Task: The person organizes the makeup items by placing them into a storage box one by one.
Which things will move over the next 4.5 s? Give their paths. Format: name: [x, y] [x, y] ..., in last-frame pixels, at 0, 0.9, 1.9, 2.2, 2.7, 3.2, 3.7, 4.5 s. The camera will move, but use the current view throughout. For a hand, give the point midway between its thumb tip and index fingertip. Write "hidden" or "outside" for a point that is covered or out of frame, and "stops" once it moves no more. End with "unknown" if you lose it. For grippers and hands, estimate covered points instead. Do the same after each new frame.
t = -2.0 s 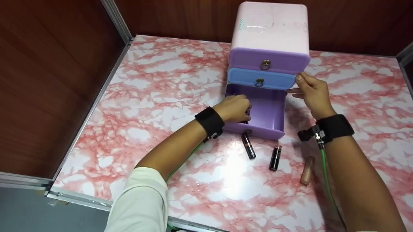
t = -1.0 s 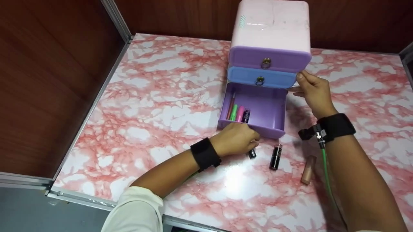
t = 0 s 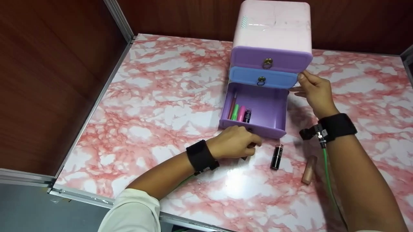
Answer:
black lipstick with metallic band: [245, 157] [262, 101] [258, 111] [257, 112] [254, 114] stops
black lipstick with clear cap: [277, 157] [277, 157] [277, 157] [277, 157] [277, 157] [277, 157] [275, 165] [274, 152]
left hand: [260, 145] [272, 93] [263, 112] [262, 113] [257, 115] [279, 129] [290, 150] [285, 146]

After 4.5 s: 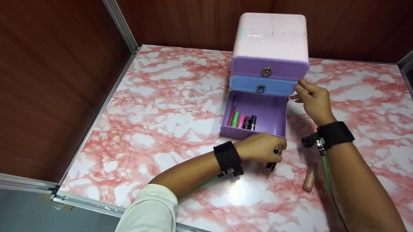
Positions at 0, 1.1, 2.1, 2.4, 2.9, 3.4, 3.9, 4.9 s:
black lipstick with clear cap: [274, 159] [267, 114] [262, 126] stops
left hand: [286, 153] [278, 107] [267, 122] [265, 124] [266, 109] [229, 67] [237, 72] [238, 72]
right hand: [300, 79] [300, 80] [300, 80] [299, 80] [300, 80] [301, 80] [301, 80] [314, 159]

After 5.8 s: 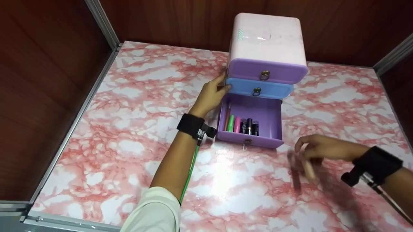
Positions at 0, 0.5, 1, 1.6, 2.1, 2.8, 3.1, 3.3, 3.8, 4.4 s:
beige makeup tube: [307, 166] [300, 138] [272, 121] [264, 125] [262, 128] [261, 128] [266, 126] stops
left hand: [233, 75] [232, 76] [232, 76] [232, 76] [231, 76] [231, 76] [232, 76] [232, 76] [223, 86] [215, 134]
right hand: [302, 154] [295, 123] [274, 106] [267, 115] [264, 119] [267, 122] [267, 121] [272, 118] [292, 129] [283, 146]

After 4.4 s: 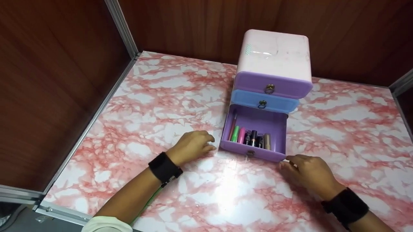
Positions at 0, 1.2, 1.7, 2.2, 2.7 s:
purple drawer with ring pull: [254, 134] [256, 126] [258, 120] [258, 117] [258, 115]
left hand: [218, 143] [227, 130] [229, 120] [231, 113] [232, 110]
right hand: [287, 160] [289, 143] [289, 130] [289, 123] [290, 119]

